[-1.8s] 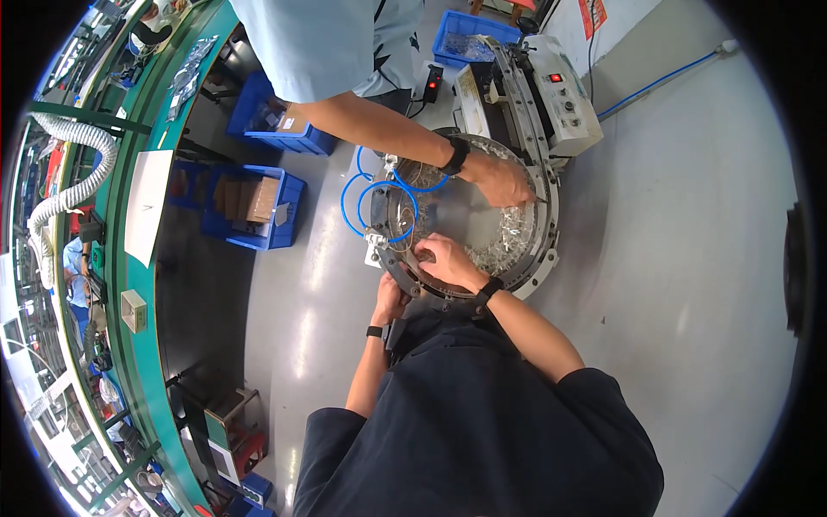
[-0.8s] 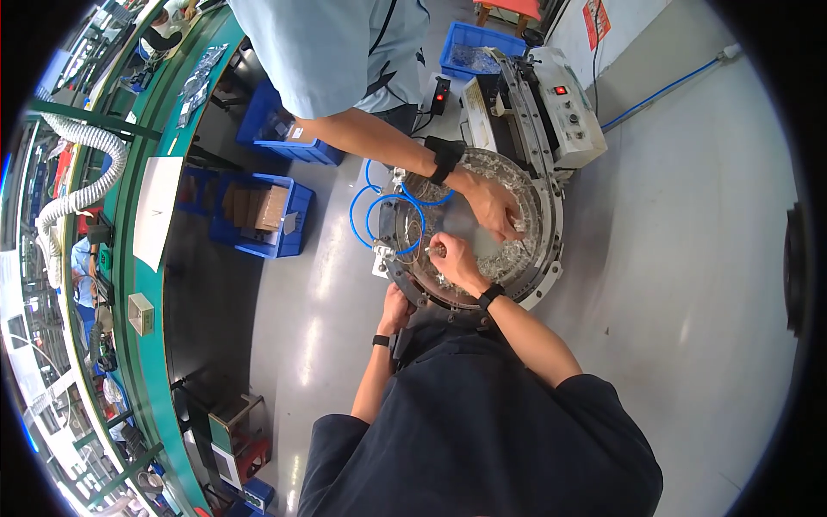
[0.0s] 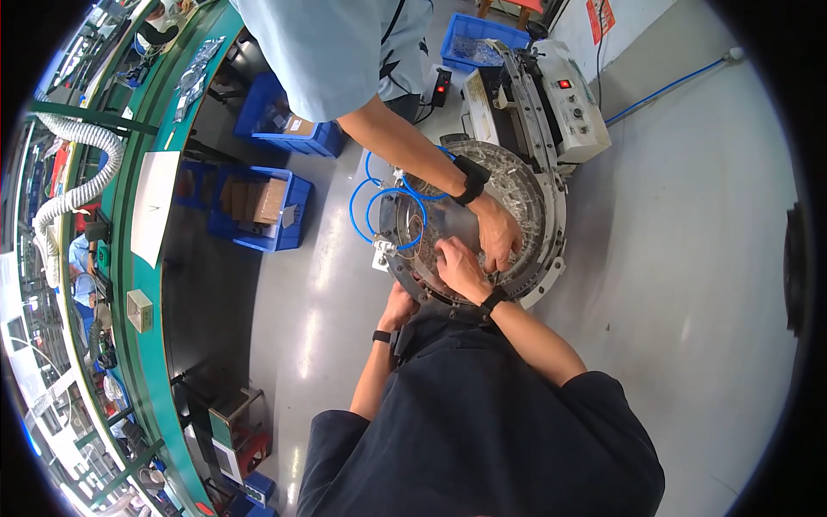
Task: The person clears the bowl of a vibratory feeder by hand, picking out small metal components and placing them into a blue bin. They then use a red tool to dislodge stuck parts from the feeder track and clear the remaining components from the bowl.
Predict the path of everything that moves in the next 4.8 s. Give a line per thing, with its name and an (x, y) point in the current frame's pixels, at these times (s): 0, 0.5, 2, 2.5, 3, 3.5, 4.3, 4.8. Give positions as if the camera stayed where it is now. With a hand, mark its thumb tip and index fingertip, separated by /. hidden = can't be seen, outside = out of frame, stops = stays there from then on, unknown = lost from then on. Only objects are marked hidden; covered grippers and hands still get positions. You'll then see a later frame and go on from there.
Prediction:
left hand: (420, 280)/(421, 281) (416, 280)/(420, 283) (418, 280)/(423, 286) (415, 280)/(420, 285) (416, 282)/(422, 285) (420, 282)/(425, 285) (403, 274)/(406, 278) (410, 281)/(416, 283)
right hand: (440, 262)/(437, 254) (440, 263)/(438, 258) (466, 266)/(467, 263) (471, 264)/(464, 264) (441, 273)/(437, 269) (431, 260)/(430, 256) (425, 251)/(425, 241) (424, 253)/(425, 239)

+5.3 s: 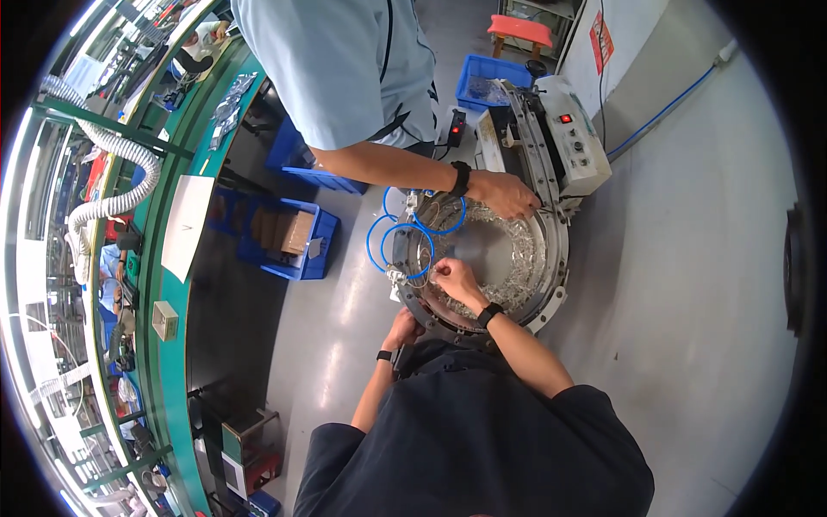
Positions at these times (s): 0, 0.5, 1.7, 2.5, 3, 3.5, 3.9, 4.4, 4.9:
small silver metal components: (435, 269) (433, 267) (441, 269) (432, 250) (430, 244) (430, 251) (433, 247) (433, 249) hidden
right hand: (435, 274)/(438, 269) (434, 272)/(426, 268) (437, 275)/(436, 268) (437, 250)/(429, 237) (439, 245)/(429, 231) (436, 238)/(426, 229) (444, 239)/(437, 227) (447, 232)/(440, 223) (445, 268)/(440, 261)

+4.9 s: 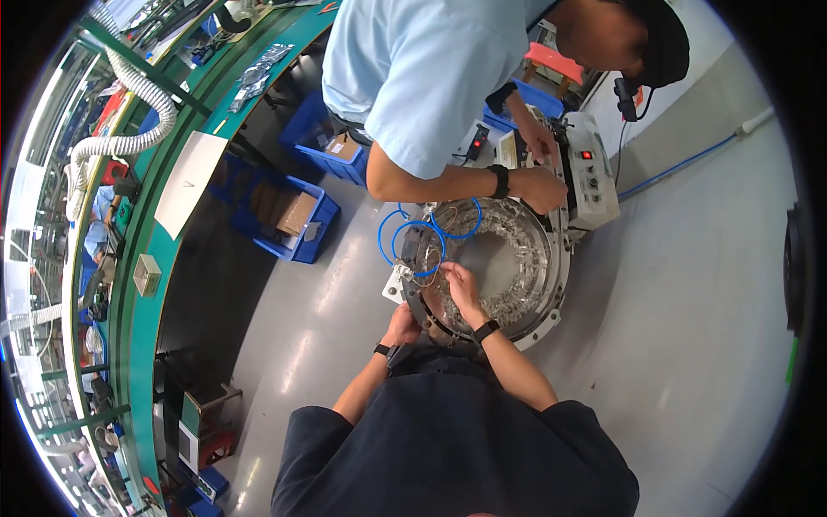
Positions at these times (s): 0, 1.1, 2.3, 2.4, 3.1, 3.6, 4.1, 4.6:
right hand: (445, 273)/(441, 265) (450, 307)/(448, 301) (439, 241)/(439, 239) (438, 240)/(438, 237) (447, 245)/(437, 235) (450, 251)/(440, 237) (447, 248)/(435, 231) (447, 248)/(434, 234)

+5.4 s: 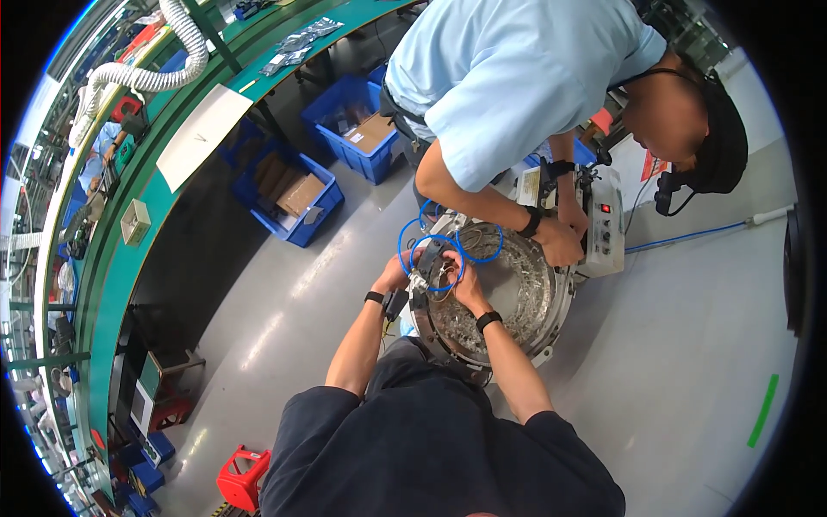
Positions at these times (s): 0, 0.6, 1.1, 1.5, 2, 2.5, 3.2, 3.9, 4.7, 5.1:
left hand: (417, 253)/(426, 252) (423, 258)/(429, 250) (423, 249)/(433, 248) (413, 257)/(421, 253) (401, 317)/(408, 318) (414, 314)/(422, 315) (416, 313)/(419, 317) (419, 315)/(420, 317) stops
right hand: (454, 274)/(447, 255) (455, 277)/(451, 255) (455, 278)/(452, 254) (457, 287)/(455, 260) (439, 298)/(443, 282) (442, 311)/(443, 303) (446, 318)/(445, 308) (456, 333)/(455, 326) (455, 316)/(454, 306) (454, 320)/(450, 312)

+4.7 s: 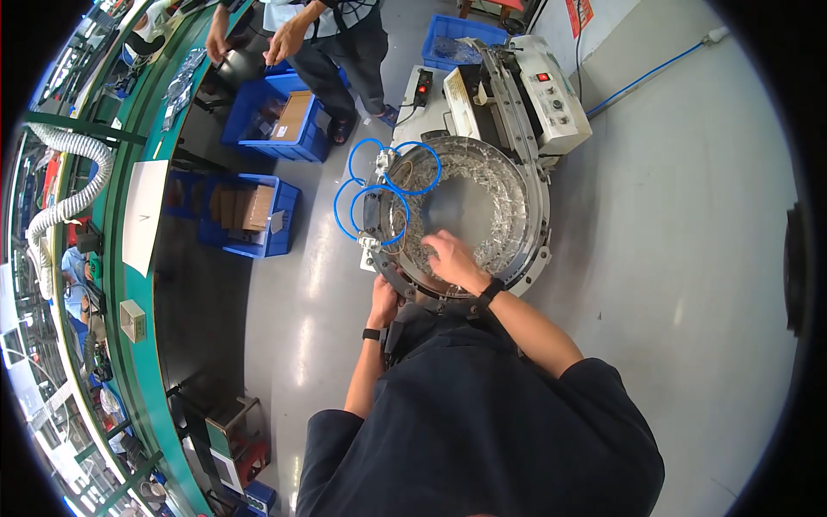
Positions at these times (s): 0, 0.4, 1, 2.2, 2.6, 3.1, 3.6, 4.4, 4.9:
right hand: (432, 257)/(426, 247) (434, 261)/(427, 254) (419, 270)/(413, 264) (419, 271)/(417, 267) (415, 273)/(414, 270) (411, 272)/(409, 267) (418, 271)/(411, 264) (428, 259)/(417, 246) (436, 254)/(430, 250)

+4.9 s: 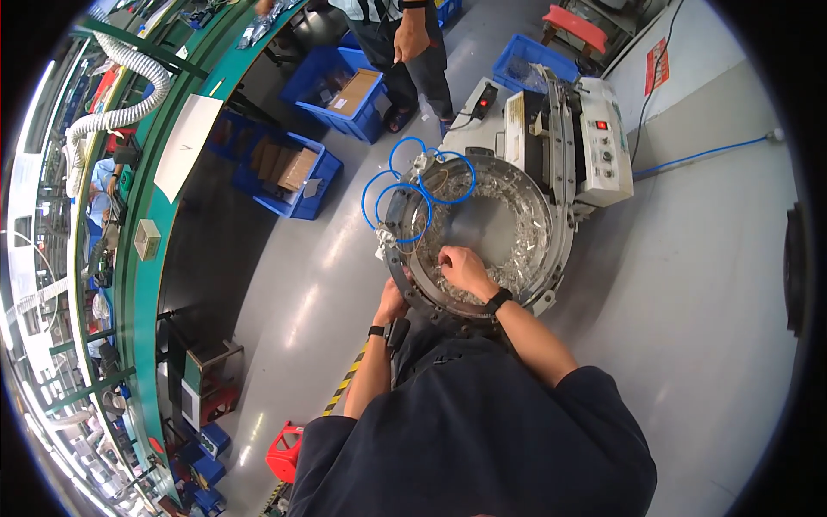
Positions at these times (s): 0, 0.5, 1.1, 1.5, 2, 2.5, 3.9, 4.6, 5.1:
left hand: (408, 270)/(410, 276) (411, 270)/(416, 273) (412, 269)/(418, 272) (411, 273)/(417, 275) (410, 275)/(417, 277) (410, 273)/(415, 274) (417, 290)/(422, 296) stops
right hand: (447, 264)/(443, 258) (437, 256)/(435, 244) (422, 271)/(420, 265) (423, 274)/(423, 268) (424, 275)/(421, 266) (429, 271)/(424, 265) (450, 293)/(448, 289) (476, 289)/(469, 292) (467, 280)/(462, 274)

